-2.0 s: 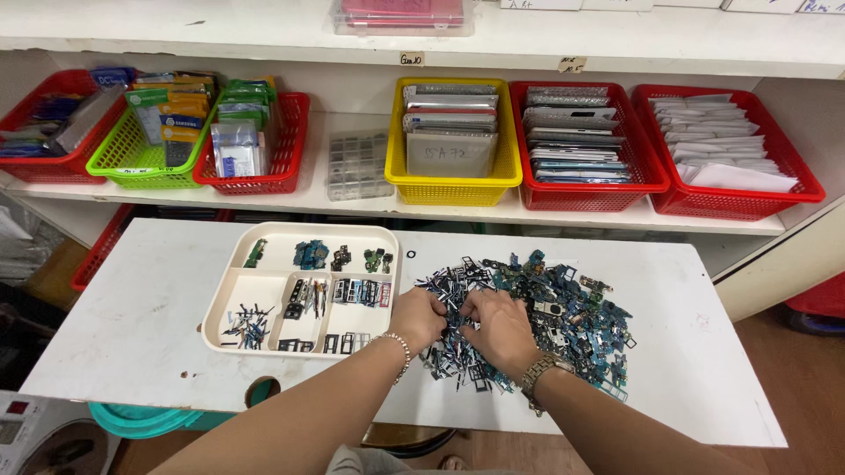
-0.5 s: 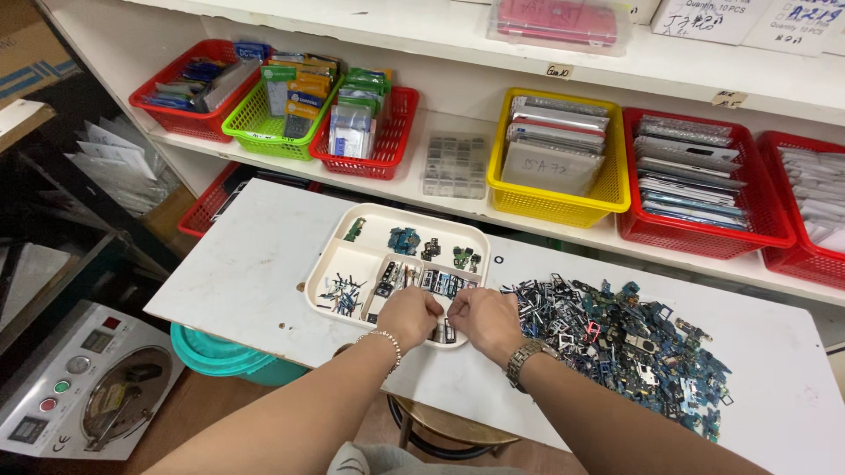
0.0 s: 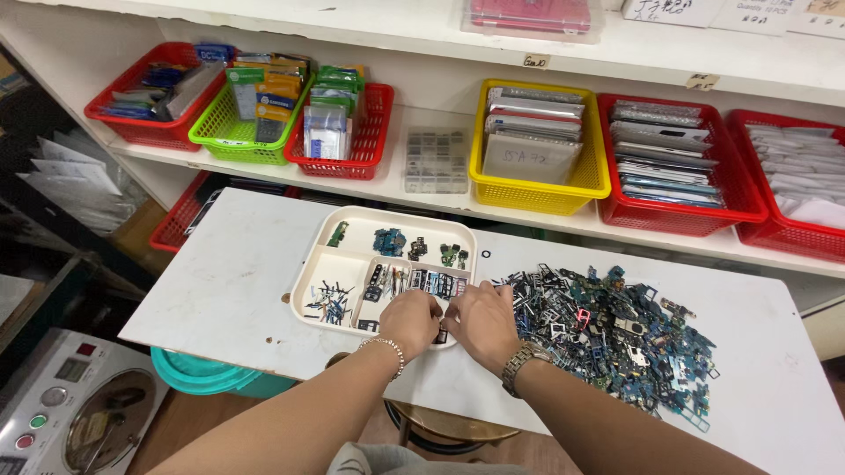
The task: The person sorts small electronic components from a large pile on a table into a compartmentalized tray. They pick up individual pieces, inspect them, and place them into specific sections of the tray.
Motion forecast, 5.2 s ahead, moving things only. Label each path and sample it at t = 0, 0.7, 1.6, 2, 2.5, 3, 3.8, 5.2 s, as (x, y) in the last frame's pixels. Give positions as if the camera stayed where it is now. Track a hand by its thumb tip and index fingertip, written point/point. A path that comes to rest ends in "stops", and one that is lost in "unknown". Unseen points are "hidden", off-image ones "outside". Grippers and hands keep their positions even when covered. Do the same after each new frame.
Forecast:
blue SIM card tray: hidden hidden (518, 316) (524, 313) (529, 315) (530, 305) (481, 298) (362, 272)
left hand: (431, 319)/(438, 316) (519, 319)/(520, 317) (503, 322)/(500, 316) (508, 309)/(506, 303) (525, 312)/(526, 310) (522, 304)/(522, 305) (479, 302)/(478, 300) (353, 264)/(355, 271)
right hand: (448, 323)/(453, 325) (544, 349)/(559, 322) (534, 323)/(541, 323) (540, 315)/(538, 318) (541, 310)/(534, 308) (549, 300)/(536, 298) (488, 295)/(485, 294) (366, 269)/(368, 274)

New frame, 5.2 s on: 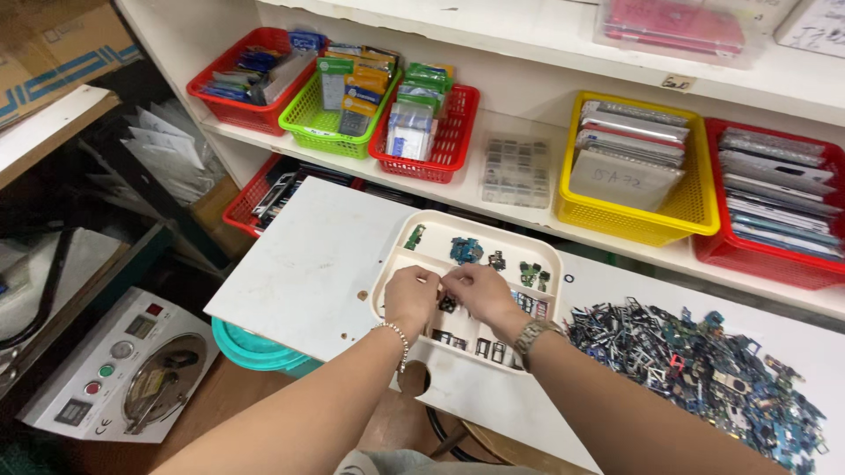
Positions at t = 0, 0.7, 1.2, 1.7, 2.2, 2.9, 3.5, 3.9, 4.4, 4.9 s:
black camera lens cover: hidden hidden hidden hidden hidden hidden hidden (608, 336) (602, 318) (479, 286)
left hand: (433, 275)/(432, 281) (583, 336)/(584, 340) (579, 346)/(574, 328) (588, 351)/(584, 336) (593, 338)/(595, 321) (596, 358)/(592, 327) (590, 337)/(589, 320) (585, 335)/(583, 324) (587, 316)/(583, 318) (456, 303)/(461, 305)
right hand: (447, 282)/(447, 287) (621, 348)/(626, 325) (616, 366)/(617, 350) (630, 375)/(638, 334) (642, 363)/(647, 353) (640, 345)/(641, 328) (627, 346)/(621, 332) (621, 346)/(620, 334) (612, 318)/(606, 314) (489, 282)/(488, 275)

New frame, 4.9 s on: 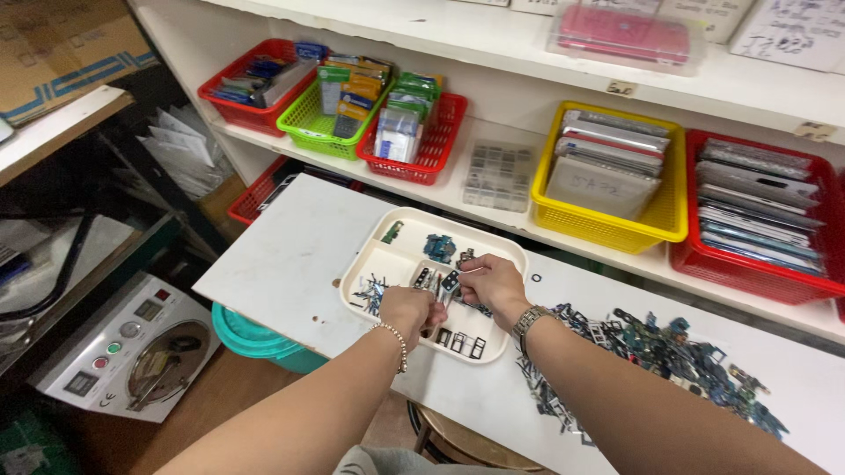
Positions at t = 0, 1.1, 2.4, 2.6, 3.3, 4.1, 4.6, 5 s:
black camera lens cover: (450, 281) (429, 284) stops
blue SIM card tray: hidden hidden (566, 343) (573, 339) (575, 335) (474, 322) (413, 325) (417, 331)
left hand: (431, 298)/(435, 300) (483, 301)/(486, 310) (551, 340)/(555, 335) (562, 333)/(562, 332) (544, 327)/(548, 332) (426, 305)/(436, 303) (385, 296)/(397, 296) (404, 290)/(415, 291)
right hand: (461, 277)/(462, 272) (484, 272)/(486, 273) (583, 342)/(579, 345) (591, 344)/(585, 350) (586, 331)/(583, 341) (482, 320)/(485, 323) (416, 318)/(421, 318) (432, 296)/(438, 296)

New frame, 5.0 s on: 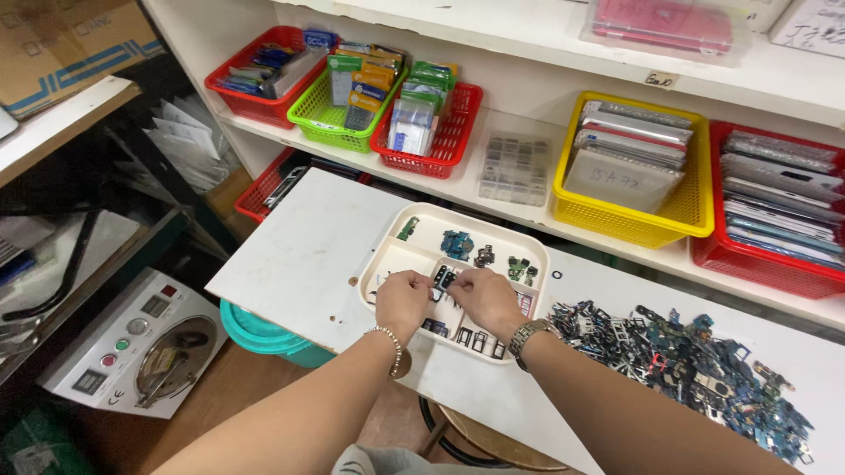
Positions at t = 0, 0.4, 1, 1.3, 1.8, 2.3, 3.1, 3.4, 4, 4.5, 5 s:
silver SIM card tray: hidden hidden hidden hidden hidden (624, 357) (604, 341) (583, 341) (446, 317) (443, 315) hidden
left hand: (420, 284)/(431, 285) (506, 289)/(514, 294) (585, 331)/(587, 335) (592, 337)/(594, 342) (599, 356)/(599, 362) (611, 349)/(611, 353) (590, 333)/(595, 338) (576, 328)/(574, 329) (429, 295)/(436, 294) (432, 308)/(441, 305) (543, 309)/(546, 309)
right hand: (449, 291)/(454, 290) (525, 309)/(522, 315) (632, 377)/(647, 368) (631, 383)/(644, 370) (633, 384)/(641, 366) (642, 362)/(639, 363) (636, 373)/(642, 374) (596, 344)/(596, 340) (455, 313)/(459, 313) (454, 297)/(461, 305) (609, 332)/(614, 325)

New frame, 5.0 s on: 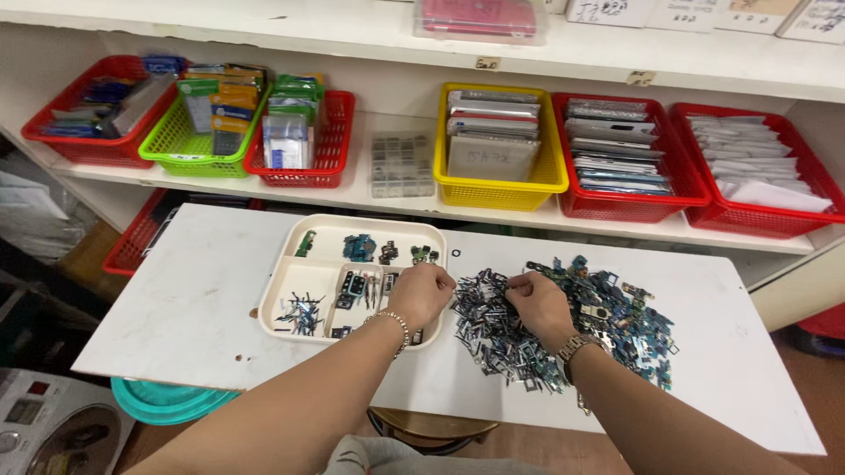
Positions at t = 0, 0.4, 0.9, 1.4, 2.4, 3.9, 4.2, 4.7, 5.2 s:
silver SIM card tray: hidden hidden hidden hidden (478, 283) (344, 325) hidden hidden hidden
left hand: (447, 290)/(451, 288) (474, 297)/(476, 295) (476, 308)/(474, 295) (476, 298)/(471, 282) (467, 285)/(467, 285) (327, 309)/(331, 315) (349, 302)/(352, 307) (436, 291)/(436, 297) (452, 292)/(452, 296)
right hand: (509, 294)/(512, 287) (511, 316)/(518, 304) (501, 318)/(502, 297) (501, 320)/(503, 305) (496, 281)/(489, 288) (349, 321)/(350, 317) (360, 305)/(361, 299) (481, 298)/(478, 292) (481, 344)/(474, 326)

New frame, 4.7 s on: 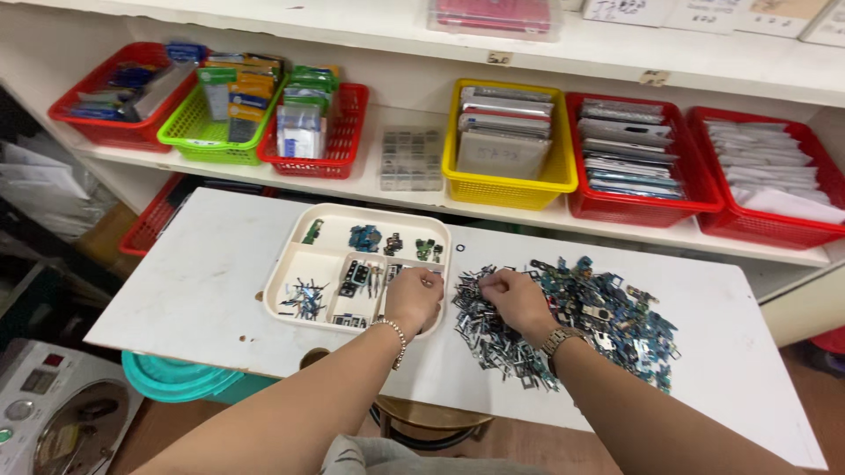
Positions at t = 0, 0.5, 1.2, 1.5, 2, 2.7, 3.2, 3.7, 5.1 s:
small metallic SIM tray: hidden hidden (468, 315) (482, 304) (489, 294) (488, 288) (475, 278) (384, 265) (434, 276)
left hand: (440, 283)/(440, 289) (456, 285)/(456, 290) (459, 304)/(462, 305) (474, 296)/(475, 294) (474, 290)/(483, 293) (480, 286)/(485, 284) (467, 280)/(468, 283) (373, 271)/(377, 269) (421, 272)/(427, 276)
right hand: (485, 293)/(482, 287) (483, 338)/(477, 319) (480, 315)/(483, 311) (488, 293)/(484, 294) (502, 290)/(493, 293) (500, 284)/(492, 285) (487, 273)/(482, 277) (393, 259)/(388, 264) (446, 271)/(444, 267)

